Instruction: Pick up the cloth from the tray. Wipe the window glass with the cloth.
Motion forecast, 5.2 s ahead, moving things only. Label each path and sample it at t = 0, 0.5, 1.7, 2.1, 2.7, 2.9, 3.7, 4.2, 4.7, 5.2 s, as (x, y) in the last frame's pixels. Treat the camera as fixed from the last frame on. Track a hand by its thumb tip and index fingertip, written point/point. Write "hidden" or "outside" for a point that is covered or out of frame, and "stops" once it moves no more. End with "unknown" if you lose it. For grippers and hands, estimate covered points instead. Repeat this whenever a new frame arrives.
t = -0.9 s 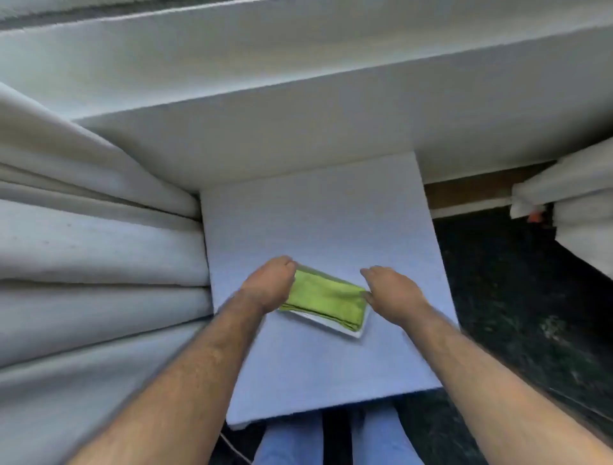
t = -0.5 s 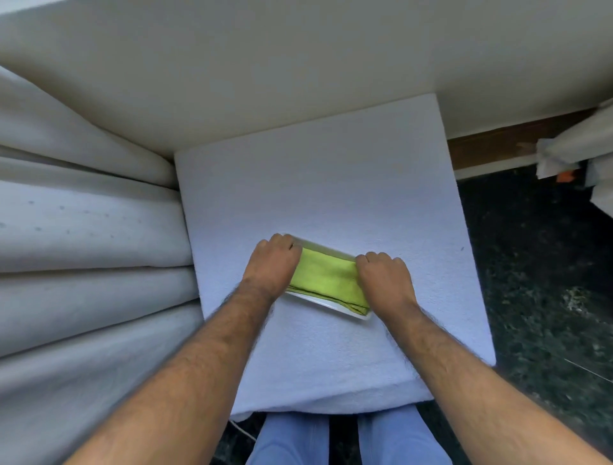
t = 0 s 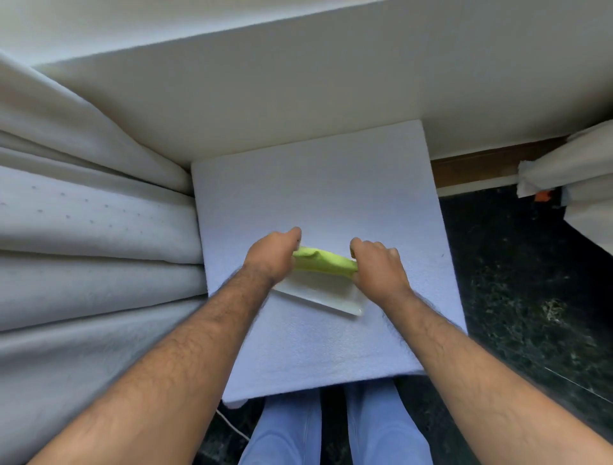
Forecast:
folded green cloth: (325, 261) outside hidden hidden hidden hidden hidden hidden hidden hidden
left hand: (283, 256)/(290, 248) outside unknown
right hand: (367, 269)/(355, 260) outside unknown

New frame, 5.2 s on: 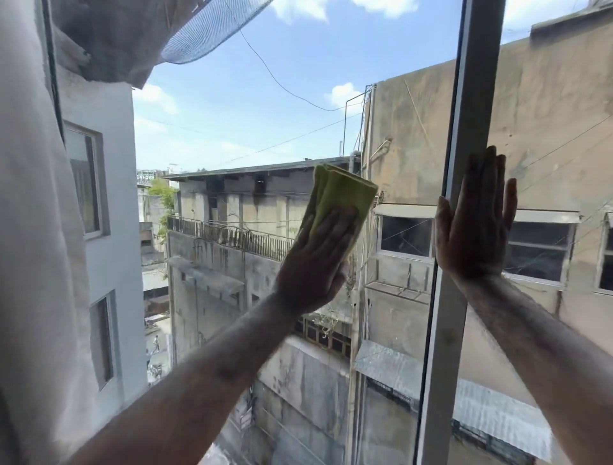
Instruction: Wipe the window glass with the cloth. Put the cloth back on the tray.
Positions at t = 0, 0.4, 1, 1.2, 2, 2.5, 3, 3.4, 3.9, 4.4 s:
folded green cloth: (334, 217) (226, 175) (232, 177) (355, 157) (327, 179) (331, 212) (328, 216) (335, 208) (336, 305) outside
left hand: (340, 254)/(349, 216) (261, 174)/(228, 152) (264, 182)/(234, 158) (376, 187)/(372, 147) (357, 206)/(339, 169) (317, 195)/(332, 185) (316, 181)/(322, 153) (321, 183)/(306, 165) (280, 283)/(285, 284) outside
right hand: (451, 194)/(487, 155) (451, 194)/(487, 157) (451, 194)/(488, 155) (453, 194)/(487, 156) (454, 194)/(488, 155) (453, 194)/(487, 155) (452, 195)/(485, 154) (401, 214)/(450, 153) (378, 300)/(378, 291) outside

